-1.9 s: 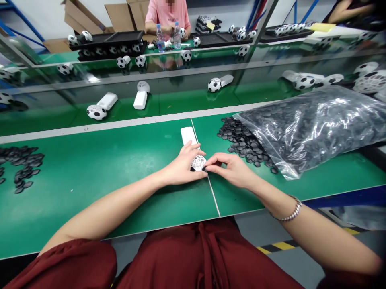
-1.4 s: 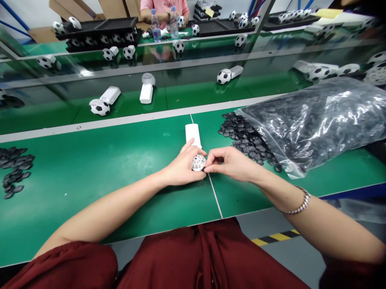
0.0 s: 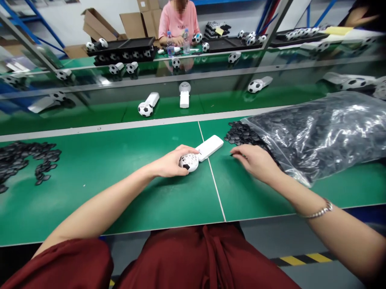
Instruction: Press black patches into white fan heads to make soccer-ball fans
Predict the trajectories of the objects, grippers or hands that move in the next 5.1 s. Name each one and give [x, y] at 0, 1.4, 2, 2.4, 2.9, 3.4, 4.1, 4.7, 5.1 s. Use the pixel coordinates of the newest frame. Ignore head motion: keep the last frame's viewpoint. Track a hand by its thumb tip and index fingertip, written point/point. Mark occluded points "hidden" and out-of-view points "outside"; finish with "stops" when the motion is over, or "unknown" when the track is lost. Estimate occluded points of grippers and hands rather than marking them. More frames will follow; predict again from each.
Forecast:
white handheld fan: [200, 154] [198, 152] [191, 148] [143, 98] [160, 93] stops
white handheld fan: [185, 95] [185, 95] [185, 95] [225, 84] [205, 98] [185, 144] [196, 165] [195, 164] [196, 162]
black pentagon patch: [232, 155] [195, 165] hidden hidden hidden hidden hidden hidden hidden
black pentagon patch: hidden hidden hidden hidden hidden [225, 136] [213, 169] [204, 168] [204, 168]
left hand: [187, 172]/[199, 154] [196, 170]/[197, 156] [190, 162]/[192, 149] [149, 106]/[143, 103] [192, 111]/[195, 112] [184, 151]/[182, 142] [202, 175]/[205, 148] [205, 172]/[207, 153] [204, 172]/[205, 152]
right hand: [235, 155]/[230, 155] [197, 166]/[199, 160] [197, 149]/[199, 142] [223, 97]/[232, 91] [222, 104]/[207, 110] [225, 138]/[223, 137] [216, 168]/[214, 169] [205, 170]/[210, 161] [227, 137]/[227, 137]

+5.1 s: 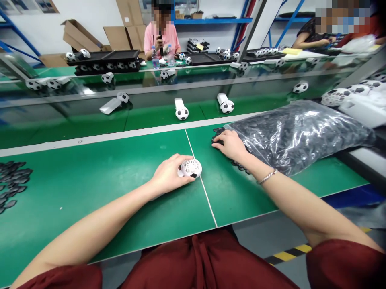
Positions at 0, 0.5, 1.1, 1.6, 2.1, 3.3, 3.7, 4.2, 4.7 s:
white handheld fan: [184, 170] [179, 169] [176, 171] [174, 169] [177, 167] [180, 161] [179, 161] [176, 162] [177, 163]
black pentagon patch: [194, 175] [184, 174] hidden hidden hidden hidden hidden hidden hidden
black pentagon patch: [213, 144] [207, 156] [195, 174] [193, 178] [193, 176] hidden hidden hidden hidden
black pentagon patch: hidden hidden hidden hidden hidden [207, 149] [205, 148] [207, 157] [196, 173]
left hand: [194, 179]/[194, 160] [180, 176]/[194, 159] [193, 182]/[194, 160] [197, 186]/[196, 160] [195, 179]/[197, 162] [184, 184]/[192, 163] stops
right hand: [213, 144]/[213, 143] [209, 156]/[208, 157] [197, 174]/[196, 175] [195, 177]/[195, 180] [195, 175]/[192, 160] [207, 150]/[208, 149] [205, 149]/[206, 147] [206, 158]/[210, 159] [197, 173]/[195, 173]

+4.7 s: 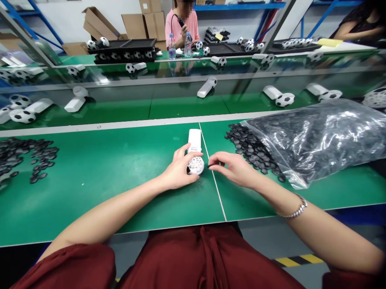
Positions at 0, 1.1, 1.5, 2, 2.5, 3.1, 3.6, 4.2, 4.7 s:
white handheld fan: [195, 153] [195, 153] [197, 153] [197, 151] [199, 151] [202, 154] [203, 161] [203, 156] [204, 155]
black pentagon patch: [209, 166] [207, 171] [206, 169] [203, 170] [202, 171] hidden hidden hidden hidden
black pentagon patch: hidden hidden hidden hidden hidden [225, 161] [202, 168] [198, 167] [198, 168]
left hand: [195, 177]/[202, 156] [197, 178]/[204, 158] [204, 178]/[207, 157] [202, 175]/[206, 158] [202, 175]/[206, 159] [197, 176]/[200, 155] [191, 176]/[202, 157] [199, 173]/[202, 157] [199, 173]/[202, 157]
right hand: [211, 166]/[208, 167] [212, 170]/[208, 171] [209, 170]/[209, 170] [205, 169]/[206, 170] [213, 162]/[216, 162] [227, 161]/[225, 161] [206, 170]/[202, 170] [200, 169]/[202, 170] [201, 165]/[203, 164]

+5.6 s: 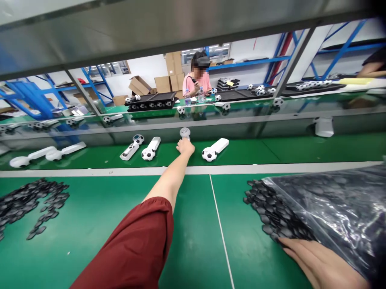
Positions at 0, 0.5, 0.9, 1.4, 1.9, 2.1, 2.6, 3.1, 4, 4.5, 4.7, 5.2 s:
white handheld fan: [185, 137] [203, 191] outside outside outside outside outside [213, 284] [211, 287] outside outside outside
black pentagon patch: [277, 240] [269, 250] [243, 266] [229, 270] [228, 264] [227, 264] [221, 261] [213, 257] [212, 257] hidden hidden hidden
black pentagon patch: hidden hidden hidden hidden hidden hidden [263, 222] [259, 242] [265, 262] [228, 278] [228, 270] [227, 264]
left hand: [194, 143]/[187, 139] [189, 205]/[194, 180] [198, 284]/[213, 232] [229, 283]/[234, 234] [228, 271]/[233, 231] [230, 269]/[233, 232] [210, 255]/[229, 229] [202, 245]/[230, 231] [202, 244]/[230, 231] [225, 282]/[228, 228] [234, 278]/[227, 229] [229, 279]/[232, 239]
right hand: [288, 256]/[276, 239] [275, 255]/[269, 252] [249, 270]/[245, 270] [233, 269]/[238, 274] [229, 263]/[231, 237] [230, 263]/[229, 237] [266, 224]/[268, 222] [264, 247]/[256, 243] [265, 264]/[267, 267] [241, 279]/[229, 281] [232, 268]/[228, 265] [246, 252]/[242, 239]

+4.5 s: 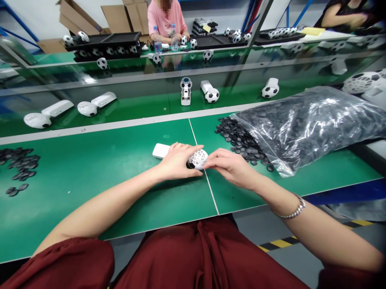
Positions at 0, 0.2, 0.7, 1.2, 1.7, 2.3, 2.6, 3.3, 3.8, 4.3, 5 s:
white handheld fan: [188, 157] [189, 156] [188, 156] [189, 151] [194, 151] stops
black pentagon patch: [203, 167] [203, 164] [203, 166] [194, 169] hidden hidden hidden hidden hidden hidden hidden
black pentagon patch: hidden hidden hidden [223, 155] [204, 170] [199, 170] [199, 168] [196, 170] [182, 168] hidden hidden
black pentagon patch: hidden hidden hidden hidden hidden hidden hidden hidden [219, 130] [196, 160] [189, 165]
left hand: [201, 174]/[203, 147] [207, 169]/[202, 149] [204, 171]/[206, 152] [198, 173]/[202, 151] [201, 179]/[206, 156] [202, 176]/[205, 154] [202, 174]/[207, 156] [194, 175]/[205, 156] [186, 172]/[194, 154] [182, 171]/[190, 153] [189, 168]/[192, 156]
right hand: [211, 165]/[204, 168] [206, 163]/[203, 162] [214, 155]/[212, 150] [230, 158]/[222, 155] [207, 170]/[206, 171] [202, 168]/[202, 170] [199, 167]/[202, 164] [218, 131]/[217, 133] [221, 131]/[220, 134] [198, 158]/[195, 160] [189, 164]/[194, 164]

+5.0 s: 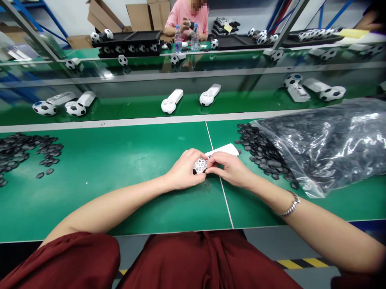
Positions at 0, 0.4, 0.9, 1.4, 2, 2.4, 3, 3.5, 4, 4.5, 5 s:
white handheld fan: [213, 159] [212, 158] [211, 155] [212, 153] [187, 107] [198, 91] stops
white handheld fan: [172, 101] [172, 101] [172, 101] [172, 101] [172, 101] [172, 101] [206, 110] [127, 142] [131, 147] stops
white handheld fan: [210, 95] [210, 95] [210, 95] [210, 95] [210, 95] [256, 83] [270, 79] [199, 155] [198, 165] [198, 167] [196, 168]
left hand: [204, 174]/[208, 162] [205, 174]/[207, 161] [206, 175]/[208, 162] [205, 174]/[208, 163] [181, 122]/[180, 114] [210, 109]/[212, 93] [203, 132]/[212, 123] [159, 165]/[162, 145] [205, 178]/[202, 151] [205, 175]/[201, 148] [204, 175]/[200, 149]
right hand: [205, 170]/[210, 170] [206, 170]/[210, 171] [208, 170]/[208, 172] [207, 170]/[211, 171] [236, 116]/[240, 107] [243, 101]/[252, 89] [258, 91]/[268, 87] [211, 172]/[203, 154] [236, 140]/[232, 136] [236, 131]/[235, 131] [229, 131]/[228, 130]

